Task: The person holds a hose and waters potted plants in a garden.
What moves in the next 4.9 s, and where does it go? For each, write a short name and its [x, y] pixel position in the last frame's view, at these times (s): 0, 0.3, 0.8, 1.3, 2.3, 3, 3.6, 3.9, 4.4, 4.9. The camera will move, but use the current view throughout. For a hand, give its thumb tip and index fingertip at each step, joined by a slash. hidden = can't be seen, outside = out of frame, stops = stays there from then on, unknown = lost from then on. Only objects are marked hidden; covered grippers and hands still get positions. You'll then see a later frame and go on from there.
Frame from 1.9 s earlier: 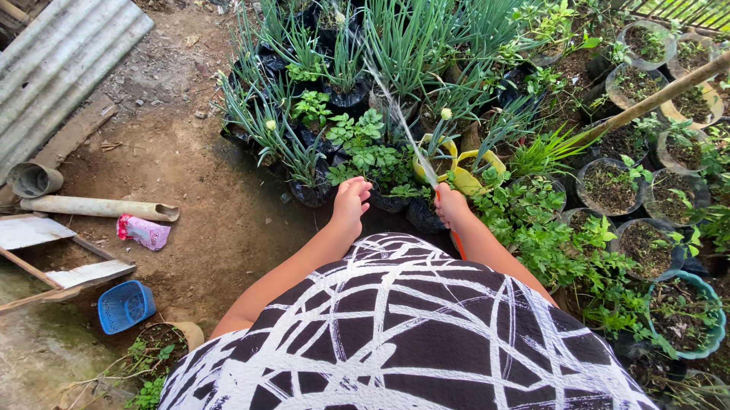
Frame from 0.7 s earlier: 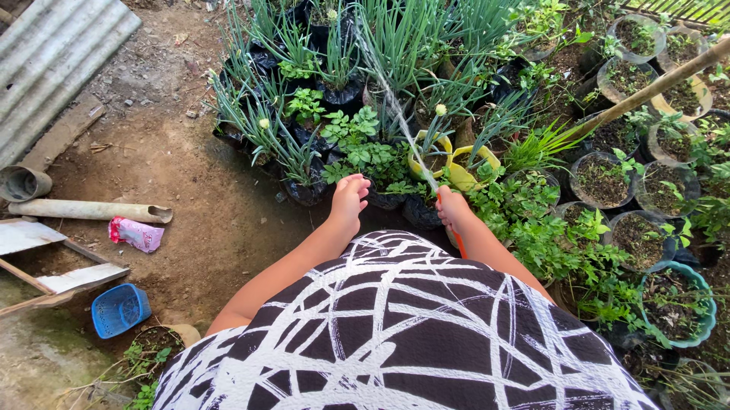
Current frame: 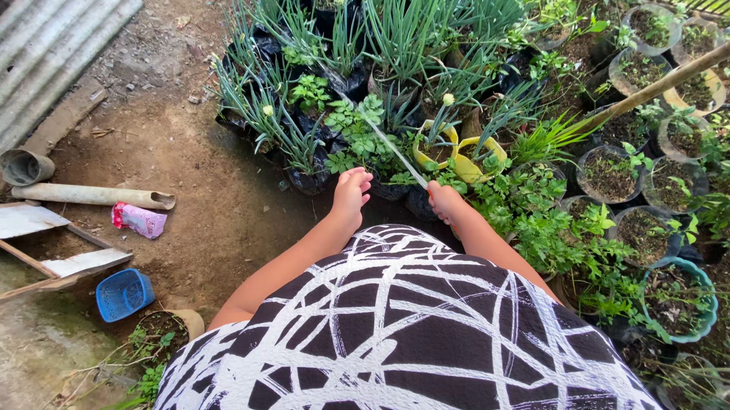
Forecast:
orange garden hose: [431, 202] [497, 263] outside outside hidden hidden hidden hidden hidden [658, 407]
left hand: [362, 175]/[363, 169] [364, 177]/[366, 172] [375, 182]/[374, 175] [372, 182]/[372, 176] [343, 192]/[346, 186] [343, 191]/[346, 185] [343, 190]/[346, 185] [345, 189]/[347, 184] [347, 188]/[350, 183] [353, 187]/[356, 181]
right hand: [428, 187]/[436, 203] [435, 190]/[441, 205] [448, 200]/[453, 215] [446, 202]/[450, 217] [399, 196]/[407, 213] [403, 191]/[411, 207] [401, 191]/[412, 213] [405, 194]/[419, 206] [421, 188]/[434, 198] [438, 186]/[446, 199]

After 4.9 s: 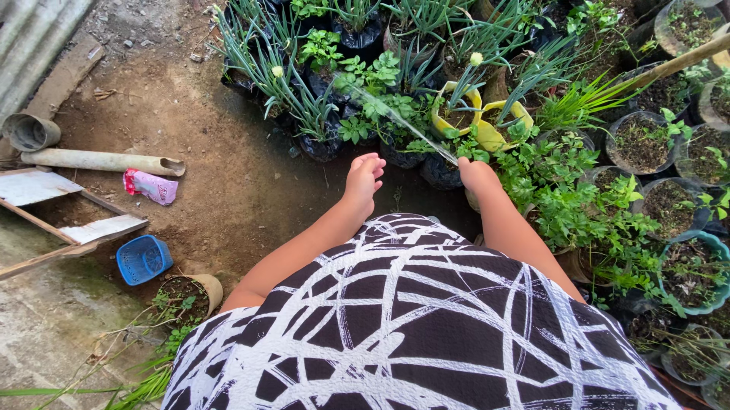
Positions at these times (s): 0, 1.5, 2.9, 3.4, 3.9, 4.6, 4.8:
orange garden hose: [682, 391] [680, 392] [604, 311] [590, 276] [616, 309] [543, 303] [543, 294]
left hand: [375, 162]/[377, 155] [374, 165]/[376, 159] [509, 160]/[499, 132] [564, 172]/[573, 134] [547, 191]/[589, 159] [485, 152]/[501, 111] [471, 124]/[477, 83]
right hand: [463, 159]/[471, 173] [459, 165]/[467, 178] [550, 219]/[540, 232] [630, 209]/[618, 225] [578, 224]/[557, 238] [499, 212]/[480, 229] [487, 183]/[472, 203]

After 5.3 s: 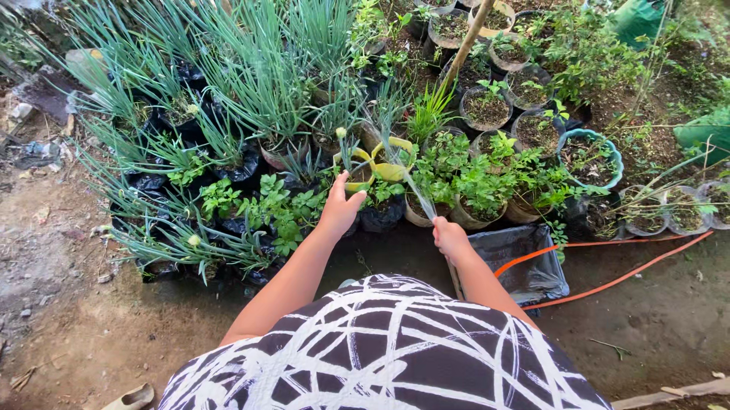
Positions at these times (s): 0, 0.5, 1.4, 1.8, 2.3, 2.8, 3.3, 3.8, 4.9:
orange garden hose: [525, 257] [538, 263] [551, 267] [555, 270] [549, 273] [550, 272] [550, 294] [559, 332] [578, 321]
left hand: [363, 193]/[346, 172] [380, 199]/[363, 176] [403, 215]/[391, 195] [409, 224]/[400, 203] [411, 230]/[402, 208] [420, 247]/[411, 224] [437, 255]/[426, 226] [452, 269]/[445, 239] [484, 297]/[479, 268]
right hand: [435, 216]/[438, 237] [444, 220]/[448, 240] [478, 236]/[475, 256] [493, 246]/[487, 264] [479, 245]/[475, 265] [510, 277]/[504, 293] [470, 282]/[468, 296] [531, 324]/[528, 339] [559, 357]/[547, 371]

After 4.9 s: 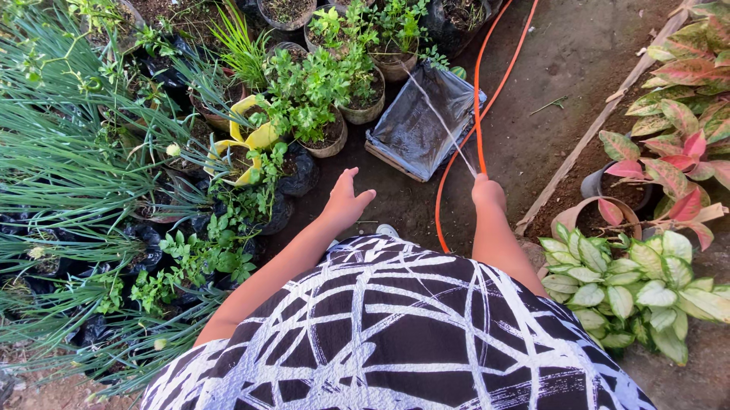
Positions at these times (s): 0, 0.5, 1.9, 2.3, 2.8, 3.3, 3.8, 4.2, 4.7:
orange garden hose: [478, 131] [472, 127] [454, 144] [451, 137] [449, 139] [448, 143] [447, 143] [447, 134] [451, 136]
left hand: [372, 195]/[356, 171] [374, 194]/[357, 169] [357, 202]/[337, 178] [356, 202]/[334, 177] stops
right hand: [484, 173]/[487, 189] [469, 167]/[462, 189] [420, 168]/[421, 185] [413, 165]/[417, 181] [410, 166]/[414, 183] [404, 172]/[409, 188] [406, 169]/[411, 184] [415, 155]/[417, 171] [417, 156]/[418, 173]

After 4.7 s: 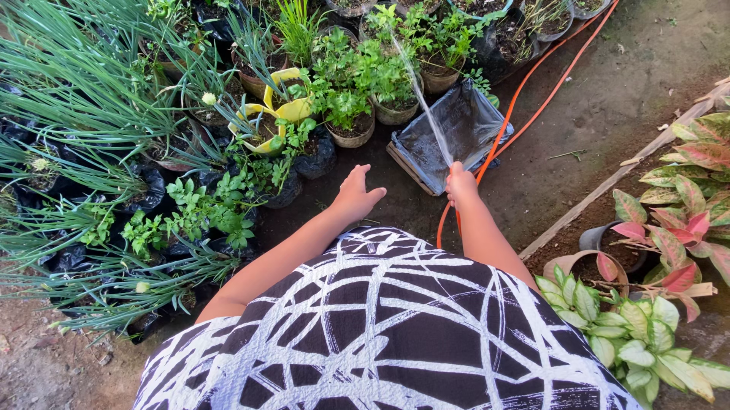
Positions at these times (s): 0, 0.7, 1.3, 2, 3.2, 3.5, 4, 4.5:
orange garden hose: [492, 153] [493, 151] [494, 151] [493, 152] [498, 146] [500, 146] [501, 148] [486, 170]
right hand: [453, 164]/[450, 181] [457, 165]/[454, 180] [460, 166]/[457, 182] [457, 167]/[455, 182] [471, 165]/[467, 181] [474, 169]/[470, 184] [474, 169]/[468, 185] [425, 179]/[424, 197]

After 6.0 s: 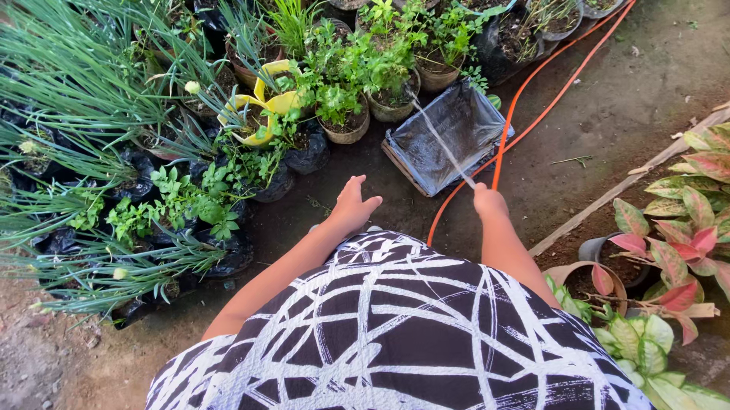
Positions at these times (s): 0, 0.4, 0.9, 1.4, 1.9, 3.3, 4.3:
orange garden hose: [501, 154] [485, 154] [448, 163] [427, 166] [480, 153] [526, 132] [521, 135]
left hand: [379, 201]/[362, 176] [347, 204]/[327, 187] [284, 222]/[261, 215] [264, 237]/[243, 233] [311, 202]/[292, 187] [419, 152]/[409, 125] [405, 166]/[395, 142]
right hand: [482, 183]/[482, 201] [407, 174]/[417, 186] [326, 189]/[341, 199] [303, 195]/[322, 199] [421, 178]/[430, 190] [464, 139]/[458, 156] [458, 148]/[454, 167]

